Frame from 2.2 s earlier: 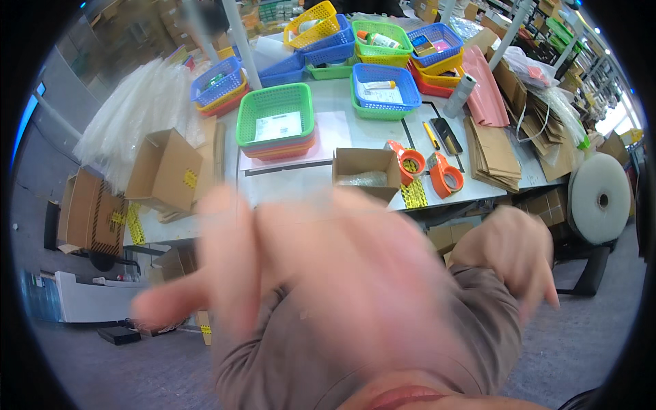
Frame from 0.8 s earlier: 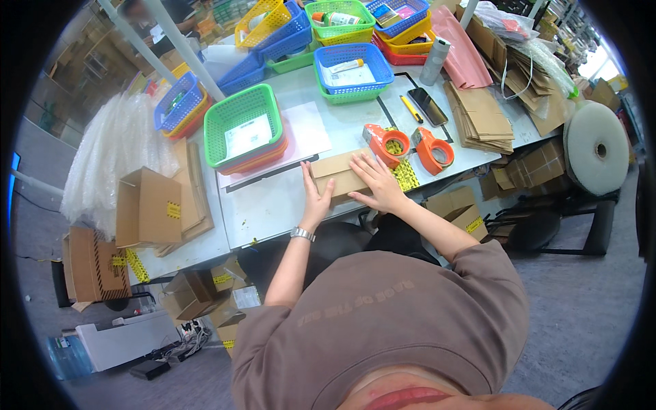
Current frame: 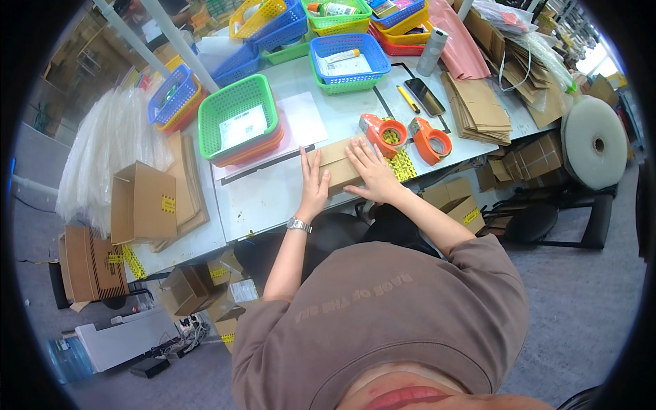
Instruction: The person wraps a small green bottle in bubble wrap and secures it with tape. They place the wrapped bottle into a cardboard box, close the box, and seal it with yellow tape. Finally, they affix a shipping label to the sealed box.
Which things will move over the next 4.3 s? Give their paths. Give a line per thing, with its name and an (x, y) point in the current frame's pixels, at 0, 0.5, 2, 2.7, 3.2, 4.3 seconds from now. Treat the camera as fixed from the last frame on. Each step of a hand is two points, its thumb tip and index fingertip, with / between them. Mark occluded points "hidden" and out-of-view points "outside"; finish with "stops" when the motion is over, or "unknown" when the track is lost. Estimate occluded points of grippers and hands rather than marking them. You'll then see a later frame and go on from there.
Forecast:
small cardboard box: (338, 166) (342, 162) (341, 166) (337, 176) (337, 181) (337, 187)
orange dispenser with yellow tape: (430, 141) (430, 141) (432, 139) (432, 130) (351, 156) (346, 160)
left hand: (327, 173)/(316, 148) (329, 175)/(315, 150) (339, 190)/(339, 160) (345, 199)/(338, 170) (343, 194)/(335, 171) (311, 160)/(314, 156)
right hand: (347, 187)/(349, 148) (353, 187)/(353, 153) (415, 146)/(416, 124) (428, 146)/(443, 122) (368, 169)/(354, 139) (362, 175)/(349, 144)

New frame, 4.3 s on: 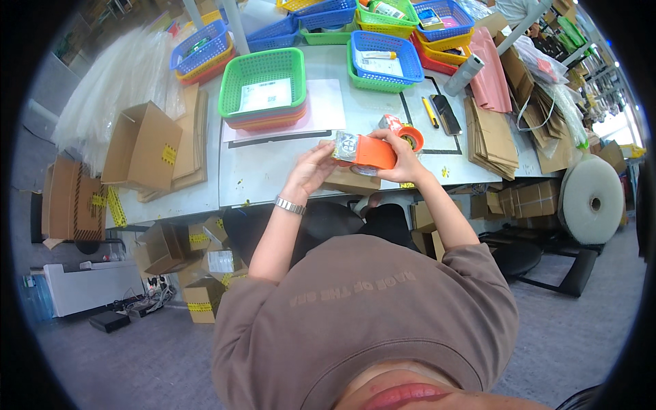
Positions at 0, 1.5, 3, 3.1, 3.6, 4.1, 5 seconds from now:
small cardboard box: (352, 177) (352, 177) (350, 163) (351, 164) (353, 165) (344, 155) (340, 154)
orange dispenser with yellow tape: (367, 152) (345, 153) (400, 178) (409, 184) (408, 190) (413, 195) (456, 182)
left hand: (328, 144)/(331, 141) (301, 148)/(304, 155) (315, 150)/(322, 139) (315, 149)/(322, 140) (333, 160)/(334, 138) (353, 188)/(371, 167) (356, 177)/(354, 153)
right hand: (375, 170)/(371, 138) (360, 166)/(354, 140) (414, 199)/(402, 165) (420, 207)/(411, 172) (404, 210)/(398, 180) (406, 224)/(400, 191) (444, 178)/(440, 162)

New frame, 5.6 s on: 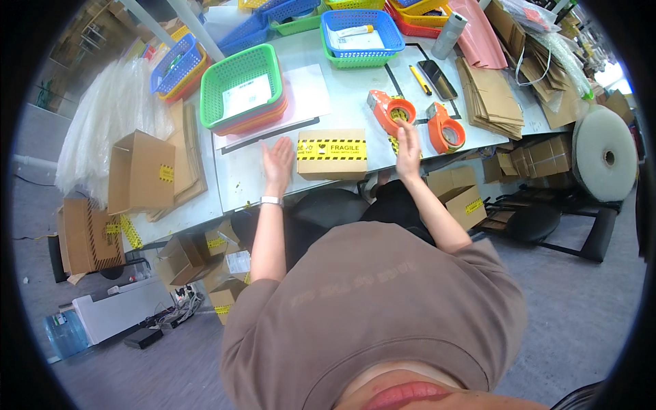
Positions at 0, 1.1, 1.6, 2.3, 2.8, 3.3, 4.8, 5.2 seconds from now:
white paper shipping label: (247, 95) (247, 95) (247, 95) (247, 100) (328, 131) (331, 129) (358, 189) (358, 194)
left hand: (266, 142)/(285, 139) (330, 182)/(290, 133) (320, 187)/(330, 173) (242, 120)/(242, 104) (323, 195)/(303, 170) (293, 164)/(248, 118) (342, 190)/(336, 185) (341, 189)/(335, 182)
right hand: (397, 132)/(396, 120) (361, 173)/(354, 146) (330, 182)/(324, 139) (364, 154)/(368, 138) (368, 141)/(374, 103) (426, 136)/(431, 129) (374, 184)/(374, 173) (372, 180)/(372, 174)

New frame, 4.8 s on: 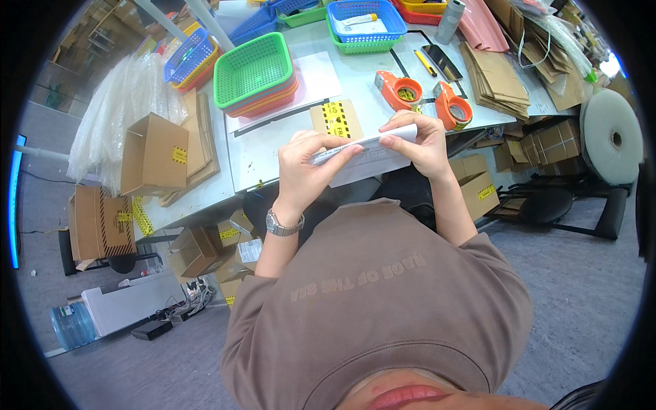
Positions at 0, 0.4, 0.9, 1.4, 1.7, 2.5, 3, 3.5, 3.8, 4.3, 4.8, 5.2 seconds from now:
white paper shipping label: (367, 152) (366, 157) (361, 162) (365, 159) (362, 159) (351, 157) (355, 162) (322, 99) (330, 118) (351, 131) (346, 140) (350, 156)
left hand: (351, 150)/(345, 144) (350, 149)/(344, 143) (334, 137)/(334, 134) (315, 135)/(315, 131) (309, 134)/(311, 133) (308, 130)/(308, 129) (299, 127)/(307, 129) (327, 134)/(328, 124) (360, 150)/(361, 126) (348, 142)/(357, 114) (354, 144)/(354, 127) (352, 140)/(349, 129)
right hand: (382, 142)/(382, 132) (380, 139)/(380, 133) (386, 126)/(383, 122) (398, 120)/(390, 116) (397, 126)/(388, 119) (367, 135)/(383, 127) (385, 132)/(402, 130) (377, 85)/(366, 85) (358, 114)/(345, 122) (356, 141)/(356, 135) (360, 133)/(359, 122) (364, 129)/(363, 122)

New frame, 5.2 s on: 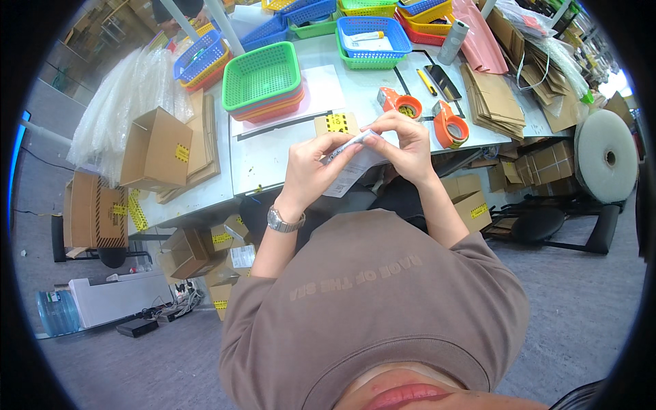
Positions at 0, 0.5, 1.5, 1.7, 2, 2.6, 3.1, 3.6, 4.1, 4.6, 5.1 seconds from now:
white paper shipping label: (354, 162) (355, 166) (359, 170) (362, 167) (361, 166) (371, 171) (367, 174) (356, 174) (352, 176) (325, 173) (355, 177)
left hand: (355, 149)/(353, 139) (357, 152)/(355, 142) (347, 153)/(344, 146) (336, 151)/(333, 147) (346, 153)/(342, 146) (318, 140)/(317, 134) (344, 151)/(343, 147) (347, 154)/(340, 149) (350, 156)/(344, 153) (327, 137)/(321, 139) (332, 160)/(323, 160)
right hand: (367, 140)/(366, 133) (366, 140)/(368, 136) (376, 140)/(376, 136) (384, 138)/(383, 134) (375, 143)/(374, 139) (376, 144)/(376, 141) (371, 150)/(371, 147) (373, 151)/(374, 146) (372, 151)/(372, 148) (371, 185)/(375, 186) (367, 145)/(365, 142)

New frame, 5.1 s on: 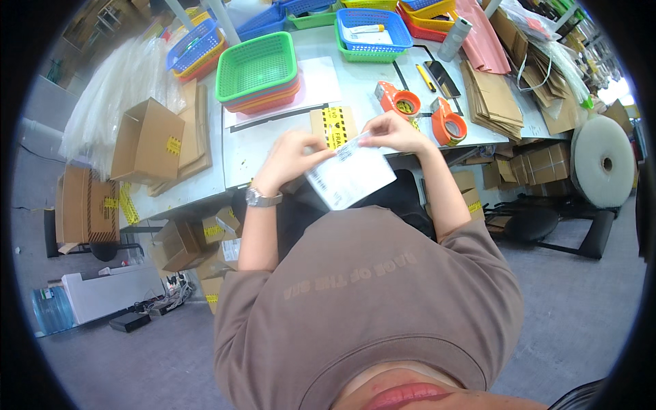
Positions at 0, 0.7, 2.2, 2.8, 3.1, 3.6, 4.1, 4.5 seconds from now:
small cardboard box: (334, 130) (335, 137) (340, 115) (344, 120) stops
white paper shipping label: (351, 173) (377, 92) (339, 111) (340, 113) (342, 114) (343, 112) (343, 110) (342, 105)
left hand: (328, 155)/(318, 155) (315, 148)/(309, 169) (339, 136)/(325, 102) (338, 138)/(325, 101) (335, 135)/(325, 100) (338, 137)/(328, 98) (340, 130)/(322, 88) (315, 146)/(300, 117)
right hand: (364, 141)/(362, 137) (401, 106)/(400, 104) (358, 121)/(351, 98) (358, 122)/(353, 99) (359, 125)/(355, 101) (361, 124)/(355, 94) (376, 106)/(385, 89) (391, 116)/(400, 105)

